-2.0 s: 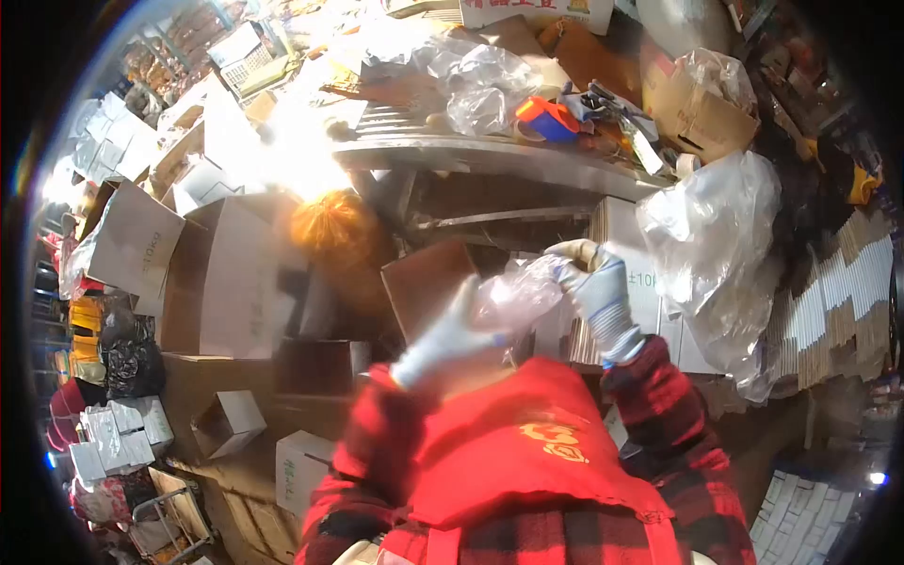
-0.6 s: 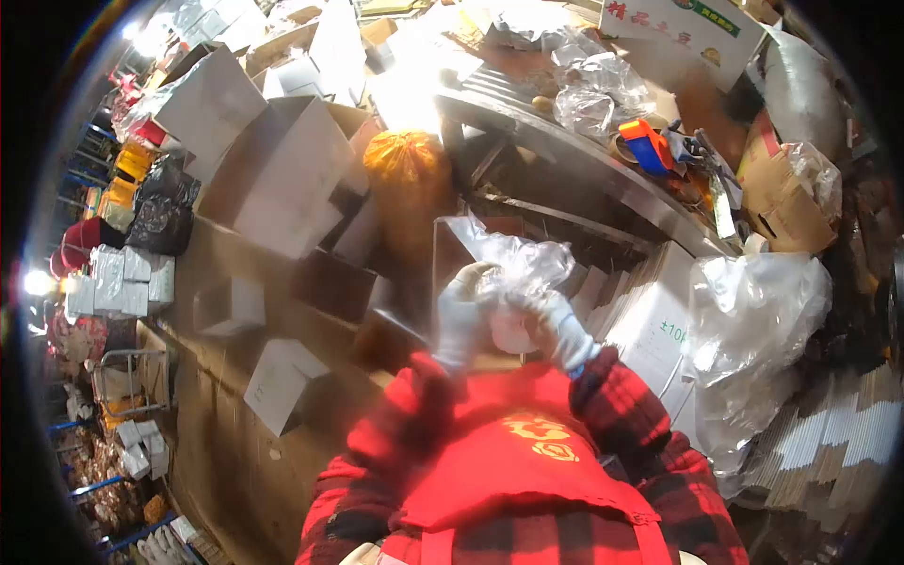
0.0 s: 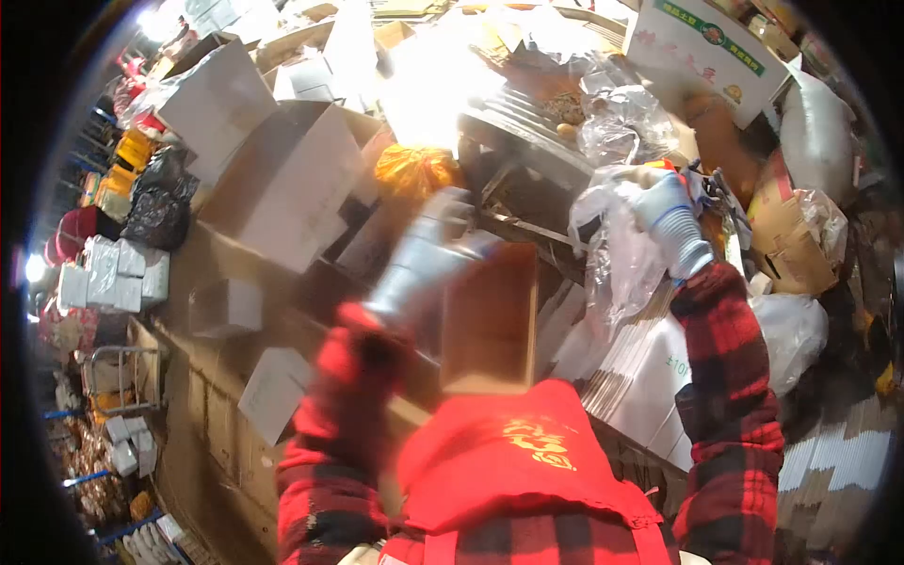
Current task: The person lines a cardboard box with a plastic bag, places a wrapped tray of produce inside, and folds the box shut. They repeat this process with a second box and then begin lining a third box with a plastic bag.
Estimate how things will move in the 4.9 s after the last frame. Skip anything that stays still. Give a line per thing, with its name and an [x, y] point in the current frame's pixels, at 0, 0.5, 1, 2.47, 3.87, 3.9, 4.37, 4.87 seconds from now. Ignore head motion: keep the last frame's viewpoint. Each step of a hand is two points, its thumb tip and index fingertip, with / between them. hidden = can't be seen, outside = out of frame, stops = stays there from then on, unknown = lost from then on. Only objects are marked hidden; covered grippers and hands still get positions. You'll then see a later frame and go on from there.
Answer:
small white cardboard box: [489, 318] [489, 318] [489, 318] [489, 318] [501, 317] [502, 318] [518, 329] [486, 314]
clear plastic bag: [619, 254] [561, 229] [512, 162] [489, 280] [498, 306] [501, 307] [534, 311] [501, 292]
left hand: [487, 237]/[467, 195] [449, 184]/[444, 177] [372, 259]/[369, 251] [414, 277]/[410, 282] [451, 314]/[456, 316] [454, 315]/[459, 315] [449, 286]/[449, 283] [457, 371]/[438, 358]
right hand: [616, 186]/[611, 185] [658, 271]/[651, 265] [648, 273]/[654, 261] [557, 284]/[550, 283] [544, 344]/[548, 342] [540, 354]/[548, 351] [589, 364]/[591, 364] [566, 334]/[564, 324]

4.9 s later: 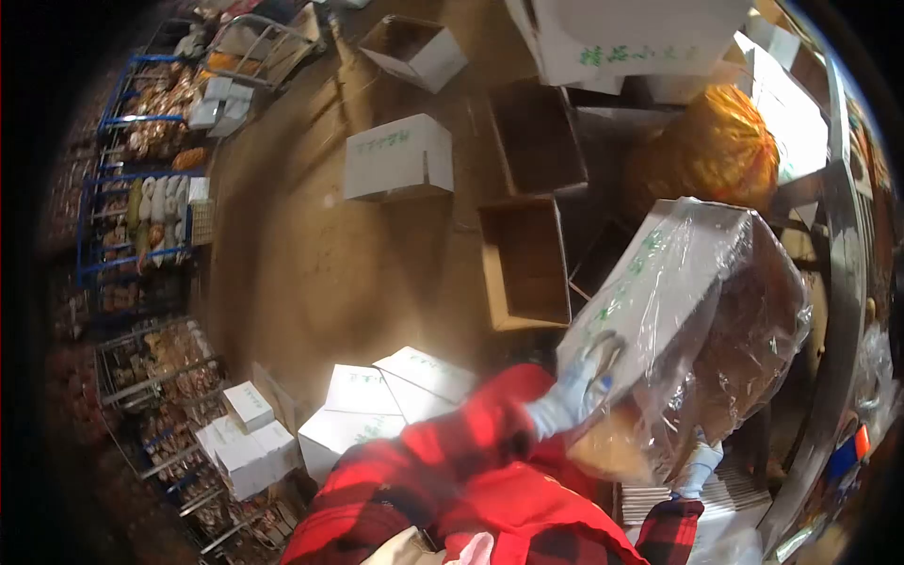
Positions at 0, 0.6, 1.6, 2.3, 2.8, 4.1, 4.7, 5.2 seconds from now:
small white cardboard box: [678, 332] [405, 286] [377, 274] [377, 274] [377, 274] [377, 274] hidden hidden
clear plastic bag: [713, 339] [415, 278] [371, 268] [371, 268] [371, 268] [371, 268] hidden hidden
white cardboard box with green lettering: [400, 158] [400, 158] [396, 157] [435, 230] [631, 309] [666, 369] stops
clear plastic bag: hidden hidden hidden [454, 216] [640, 313] [719, 412] [769, 528] [795, 500]
left hand: [614, 367]/[612, 332] [391, 350]/[394, 352] [395, 169]/[400, 172] [464, 342]/[456, 337] [592, 338]/[598, 326] [688, 460]/[712, 410] [662, 564]/[666, 557] [774, 444]/[777, 457]
right hand: [696, 428]/[704, 417] [486, 324]/[492, 300] [472, 378]/[479, 376] [464, 300]/[500, 288] [642, 366]/[657, 358] [690, 457]/[702, 446] unknown

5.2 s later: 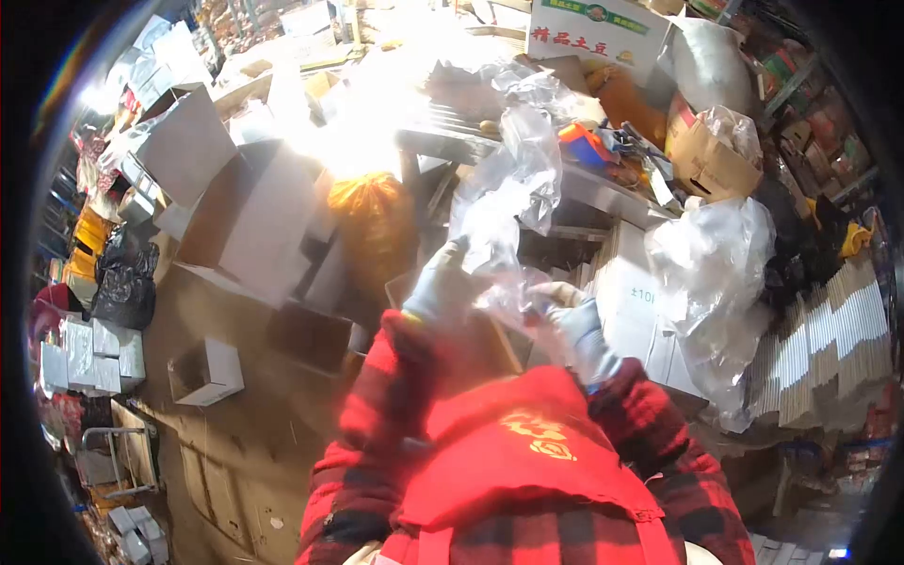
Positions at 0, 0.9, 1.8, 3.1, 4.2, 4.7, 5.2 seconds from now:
clear plastic bag: [501, 219] [521, 325] [486, 315] [504, 318] [458, 275] [476, 381] [441, 315]
left hand: [463, 242]/[483, 237] [539, 287]/[534, 272] [539, 313]/[538, 305] [492, 287]/[491, 280] [354, 277]/[354, 271] [417, 421]/[419, 417] [355, 307]/[367, 321]
right hand: [534, 296]/[531, 290] [570, 298]/[567, 294] [553, 293]/[549, 308] [552, 288]/[552, 291] [598, 241]/[593, 229] [546, 351]/[545, 354] [515, 257]/[518, 261]

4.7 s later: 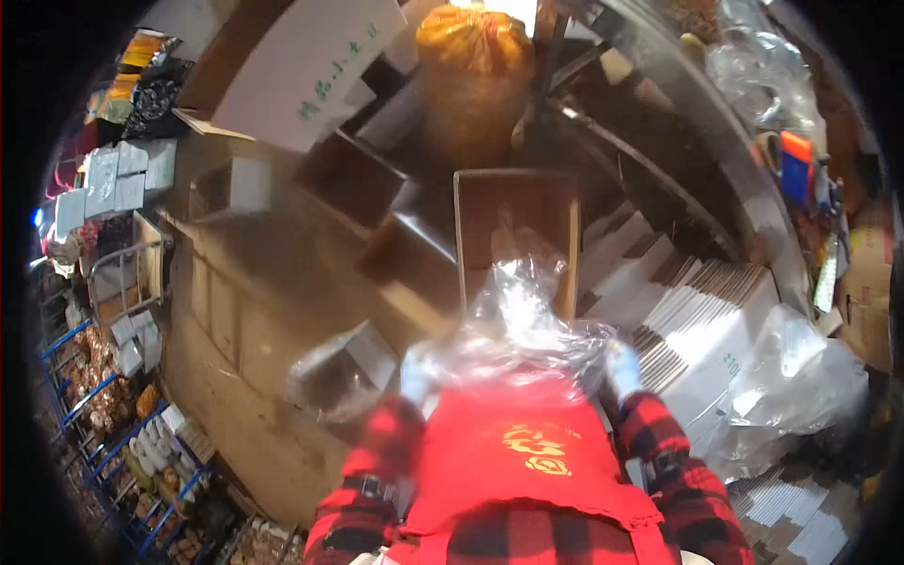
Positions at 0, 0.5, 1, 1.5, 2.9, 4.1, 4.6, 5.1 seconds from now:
white cardboard box with green lettering: [516, 247] [516, 247] [516, 247] [504, 258] [501, 227] [275, 327] [319, 342] [305, 336]
clear plastic bag: [516, 332] [513, 235] [516, 262] [503, 264] [511, 212] [270, 323] [313, 344] [294, 339]
left hand: [431, 347]/[436, 340] [405, 188]/[416, 209] [429, 267]/[427, 260] [460, 365]/[454, 367] [490, 287]/[487, 284] [408, 409]/[393, 409] [386, 412]/[377, 410] [388, 406]/[380, 403]
right hand: [605, 342]/[603, 341] [635, 206]/[634, 212] [599, 278]/[598, 282] [569, 356]/[566, 350] [493, 296]/[500, 295] [305, 340]/[308, 335] [341, 358]/[342, 355] [359, 354]/[346, 341]

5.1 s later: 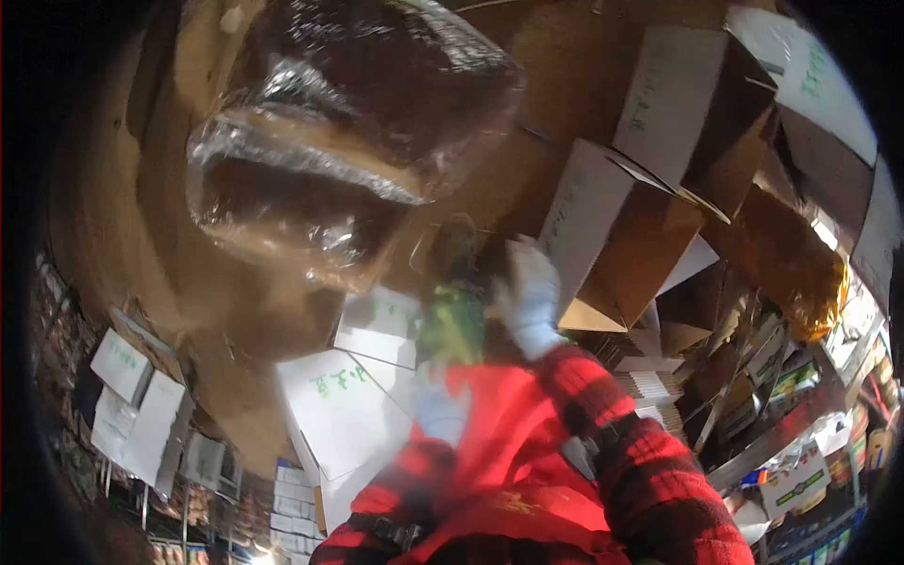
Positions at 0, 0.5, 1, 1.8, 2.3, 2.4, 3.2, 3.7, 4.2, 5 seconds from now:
open white cardboard box: [614, 237] [620, 270] [738, 412] [746, 461] [735, 450] [734, 455] [729, 387] stops
clear plastic bag: hidden hidden hidden [807, 425] [807, 425] [807, 425] [807, 425] [831, 440] [780, 417] [725, 480]
left hand: [465, 384]/[443, 361] [484, 379]/[469, 357] [526, 400]/[518, 385] [638, 448]/[634, 438] [667, 472]/[667, 460] [667, 479]/[668, 466] [807, 442]/[814, 442] [824, 447]/[832, 445] [711, 514]/[718, 510] [745, 512]/[749, 501]
right hand: [502, 278]/[516, 242] [579, 330]/[575, 327] [692, 428]/[685, 426] [673, 514]/[669, 508] [639, 514]/[647, 512] [643, 510]/[651, 508] [748, 460]/[763, 456] [752, 460]/[756, 458] [753, 463]/[757, 454] [718, 530]/[729, 529]

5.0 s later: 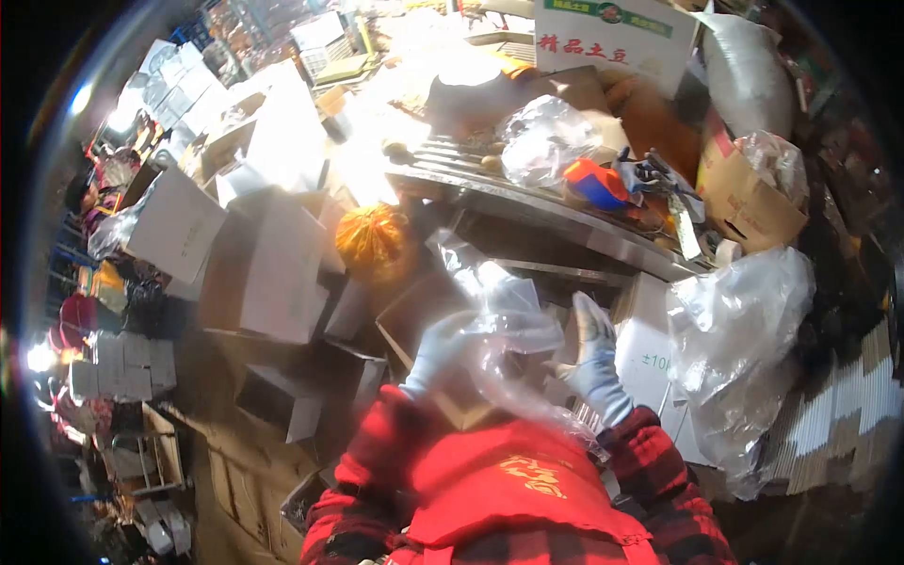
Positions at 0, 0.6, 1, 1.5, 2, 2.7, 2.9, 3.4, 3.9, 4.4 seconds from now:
clear plastic bag: [508, 339] [468, 361] [440, 373] [421, 359] [514, 313] [510, 294] [496, 293] [490, 306] [490, 315] [511, 352]
left hand: [475, 333]/[478, 317] [408, 356]/[414, 312] [411, 354]/[417, 339] [362, 337]/[370, 329] [358, 321]/[357, 297] [392, 293]/[421, 273] [359, 286]/[389, 253] [433, 360]/[449, 358] [466, 392]/[472, 320] [504, 375]/[508, 367]
right hand: [541, 358]/[566, 304] [459, 358]/[450, 343] [446, 360]/[453, 327] [470, 345]/[466, 342] [607, 265]/[608, 248] [429, 350]/[444, 312] [487, 297]/[489, 290] [463, 370]/[462, 325] [502, 392]/[495, 390] [535, 379]/[534, 371]

